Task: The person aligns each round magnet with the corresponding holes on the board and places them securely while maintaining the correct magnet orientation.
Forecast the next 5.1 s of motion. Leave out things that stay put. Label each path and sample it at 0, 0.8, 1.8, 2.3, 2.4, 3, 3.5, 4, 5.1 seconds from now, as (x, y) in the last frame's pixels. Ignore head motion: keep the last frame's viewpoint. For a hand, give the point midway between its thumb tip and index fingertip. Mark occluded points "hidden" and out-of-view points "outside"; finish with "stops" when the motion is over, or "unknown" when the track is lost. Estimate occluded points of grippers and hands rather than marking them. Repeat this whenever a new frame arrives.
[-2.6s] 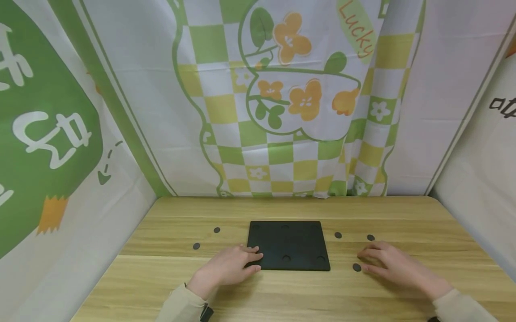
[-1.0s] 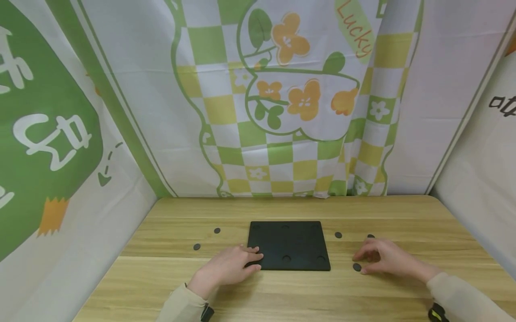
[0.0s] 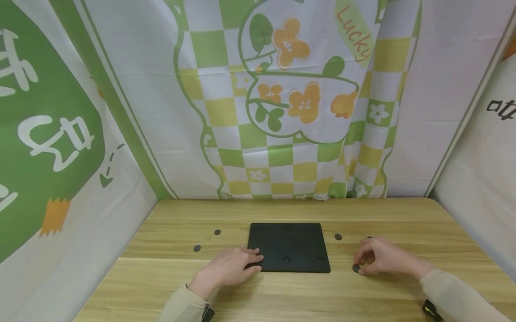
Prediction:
round black magnet: (356, 268) (355, 268) (355, 267) (353, 267) (353, 267) (348, 264) (340, 261) (336, 258) (326, 258)
right hand: (347, 265) (347, 265) (345, 265) (345, 265) (345, 264) (339, 262) (333, 259) (328, 256) (318, 256)

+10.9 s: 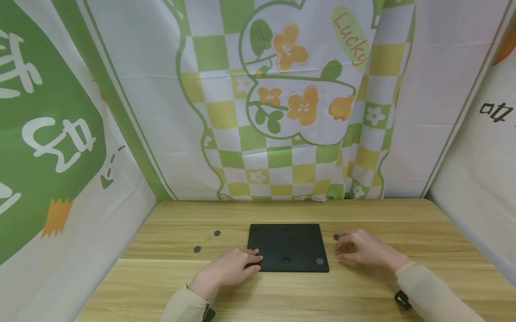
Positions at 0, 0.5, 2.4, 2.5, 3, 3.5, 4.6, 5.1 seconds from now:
right hand: (327, 252) (335, 249) (352, 242) (352, 242) (354, 239) (357, 238) stops

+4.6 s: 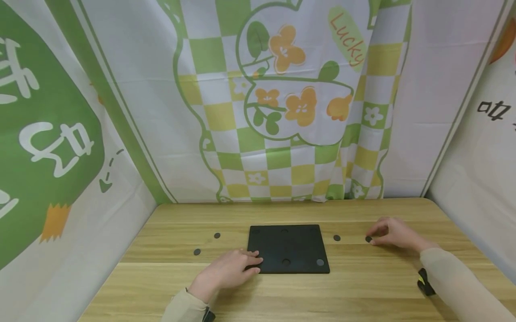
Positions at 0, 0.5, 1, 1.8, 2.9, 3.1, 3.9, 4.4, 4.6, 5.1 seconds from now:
round black magnet: (368, 239) (368, 238) (368, 238) (367, 238) (366, 237) (364, 237) (355, 233) (349, 231) (346, 231) (342, 230)
right hand: (359, 237) (358, 236) (358, 236) (358, 238) (357, 236) (356, 236) (348, 232) (341, 231) (339, 230) (335, 230)

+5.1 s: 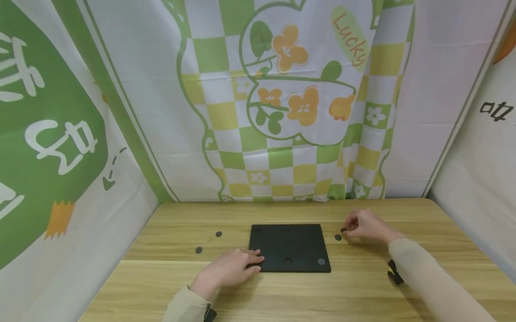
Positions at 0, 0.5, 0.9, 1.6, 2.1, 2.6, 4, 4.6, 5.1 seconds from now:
round black magnet: (343, 230) (339, 230) (334, 230) (328, 229) (324, 227) (322, 228) (316, 228) stops
right hand: (336, 229) (332, 230) (327, 229) (321, 228) (317, 227) (314, 227) (308, 228) stops

